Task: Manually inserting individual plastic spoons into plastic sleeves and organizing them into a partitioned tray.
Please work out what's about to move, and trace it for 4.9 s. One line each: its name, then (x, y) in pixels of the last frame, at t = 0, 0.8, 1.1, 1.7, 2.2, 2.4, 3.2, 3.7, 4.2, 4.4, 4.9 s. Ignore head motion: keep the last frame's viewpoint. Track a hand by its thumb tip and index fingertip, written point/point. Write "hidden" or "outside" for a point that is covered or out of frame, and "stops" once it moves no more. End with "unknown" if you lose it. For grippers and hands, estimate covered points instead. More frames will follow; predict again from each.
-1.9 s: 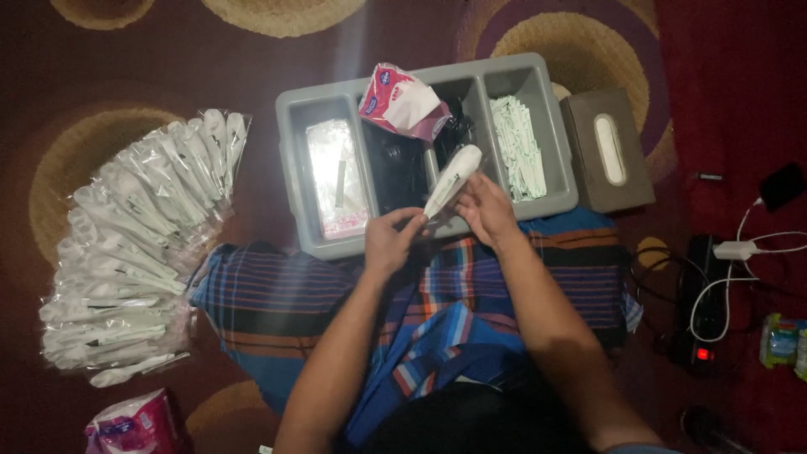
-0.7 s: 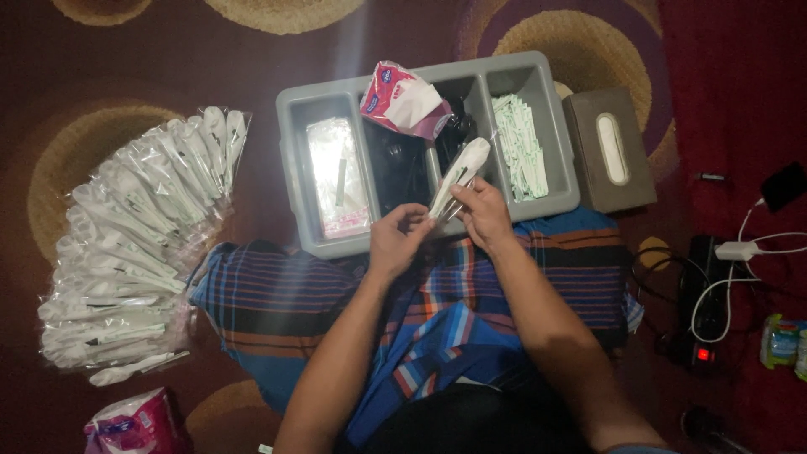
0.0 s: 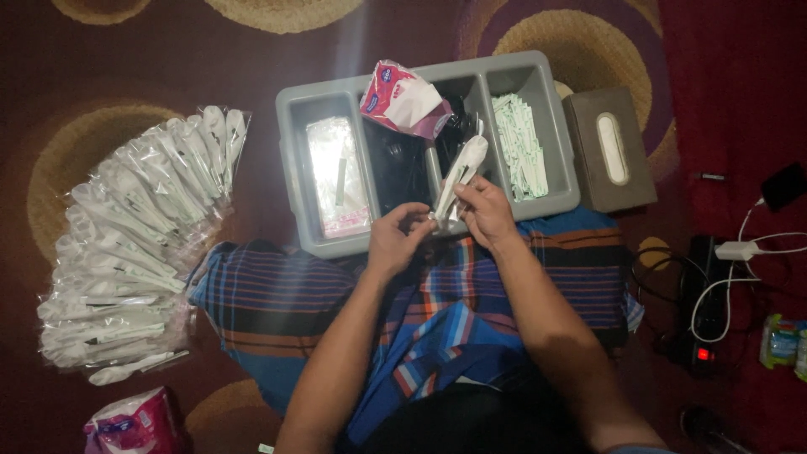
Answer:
white spoon set in clear plastic sleeve: (460, 178) (454, 169) stops
right hand: (454, 185)/(459, 182) (441, 193)/(443, 187) stops

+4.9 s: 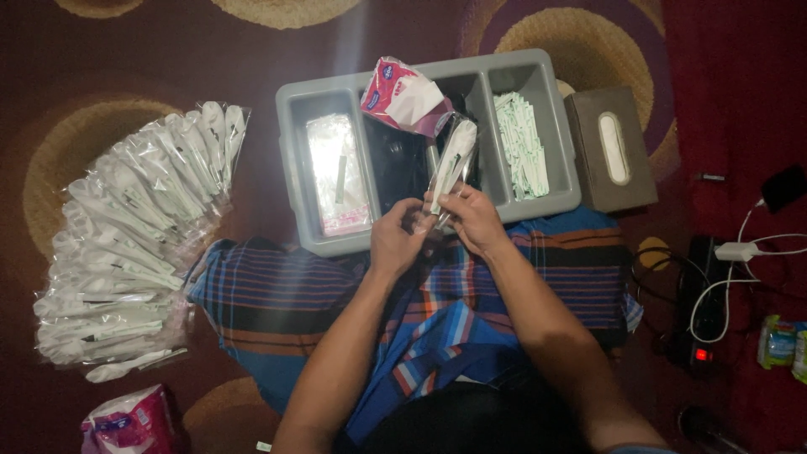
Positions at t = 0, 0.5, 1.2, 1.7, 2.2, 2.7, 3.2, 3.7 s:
white spoon set in clear plastic sleeve: (451, 165) (454, 165) (468, 160) (453, 166) (456, 165) (451, 168) (445, 174) (467, 202)
left hand: (434, 221)/(421, 205) (430, 221)/(424, 209) (418, 211)/(419, 208) (425, 216)/(423, 211) (424, 208)/(415, 199) (425, 210)/(413, 200) (435, 223)/(426, 215) (441, 243)/(434, 234)
right hand: (439, 196)/(438, 187) (437, 194)/(440, 187) (451, 185)/(455, 180) (435, 198)/(437, 188) (435, 196)/(438, 188) (431, 200)/(436, 191) (439, 201)/(439, 184) (505, 156)/(494, 151)

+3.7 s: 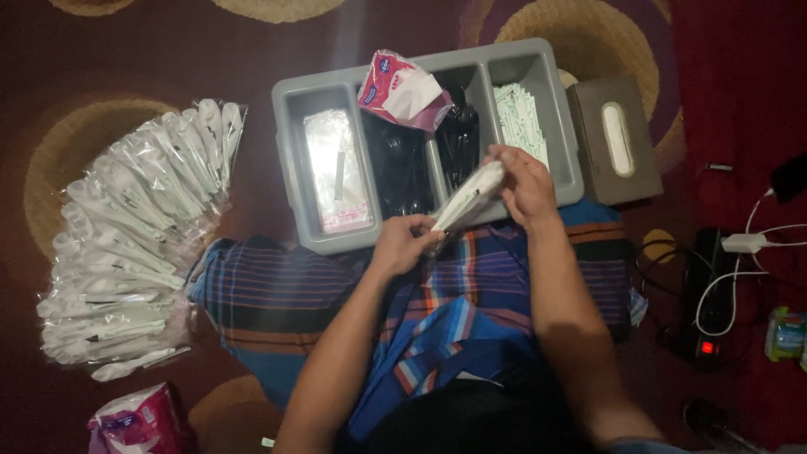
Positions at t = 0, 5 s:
left hand: (443, 239)/(435, 231) (194, 371)/(191, 370)

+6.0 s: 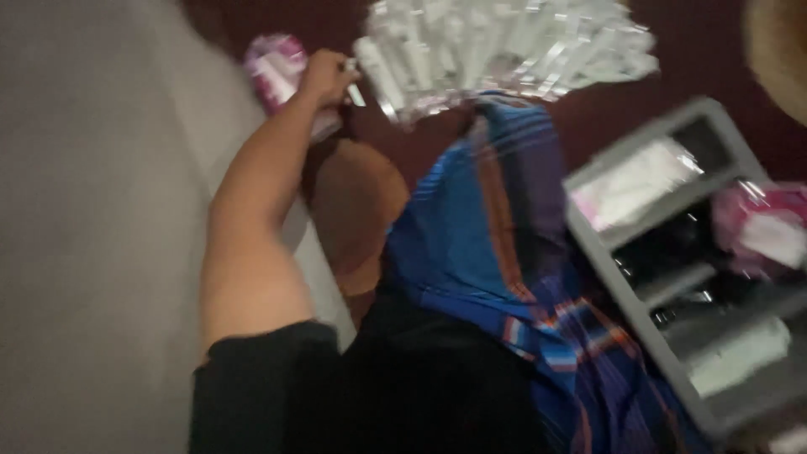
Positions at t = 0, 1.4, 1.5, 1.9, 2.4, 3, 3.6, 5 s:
small white paper strip: (354, 92) (656, 175) (647, 177) hidden hidden hidden hidden hidden
left hand: (352, 78)/(351, 80) (621, 194)/(628, 184) (618, 192)/(624, 181) (673, 227)/(682, 214) (709, 356)/(708, 340) (611, 201)/(614, 198) (634, 209)/(626, 205) (630, 211)/(629, 204)

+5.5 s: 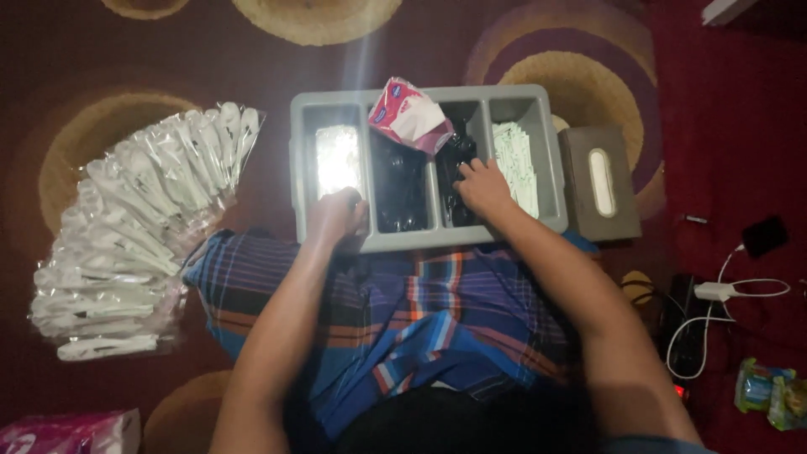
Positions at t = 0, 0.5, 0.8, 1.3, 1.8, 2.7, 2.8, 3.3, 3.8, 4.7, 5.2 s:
right hand: (464, 187)/(461, 187) (465, 188)/(458, 190) (462, 185)/(458, 188) (459, 189)/(460, 190) (468, 195)/(463, 187) (468, 183)/(476, 170) (468, 183)/(476, 170) (470, 179)/(477, 167) (479, 174)/(486, 163) (468, 191)/(468, 184) (468, 195)/(475, 191)

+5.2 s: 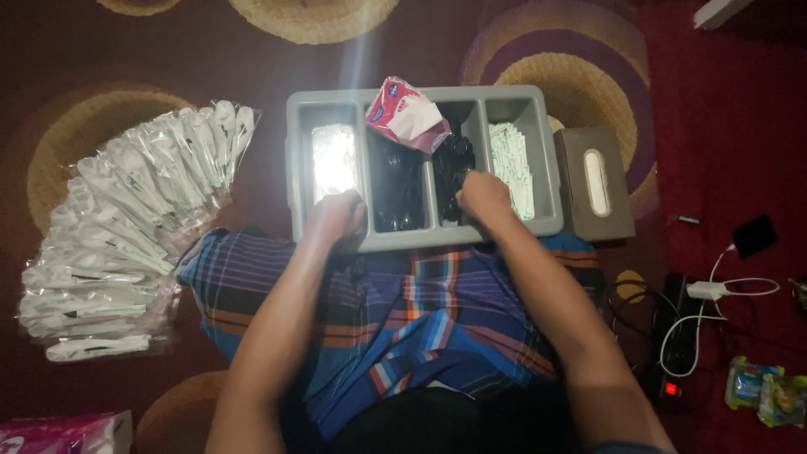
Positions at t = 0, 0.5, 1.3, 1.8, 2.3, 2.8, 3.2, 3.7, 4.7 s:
black plastic spoon: hidden hidden hidden hidden hidden (450, 199) (392, 222) (380, 196) (381, 197)
white tissue sheet: (415, 117) (415, 117) (415, 117) (415, 117) (415, 117) (415, 117) (415, 117) (409, 115) (425, 147)
left hand: (361, 209)/(355, 204) (359, 208)/(355, 204) (359, 207)/(354, 203) (360, 207)/(354, 204) (359, 208)/(353, 205) (379, 208)/(373, 195) (389, 223)/(387, 236) (373, 206)/(382, 208) (378, 210)/(390, 204)
right hand: (467, 195)/(473, 191) (474, 190)/(478, 182) (473, 187)/(482, 181) (473, 187)/(481, 181) (472, 186)/(480, 180) (450, 199)/(453, 188) (400, 230)/(405, 229) (418, 126)/(430, 102) (449, 174)/(454, 161)

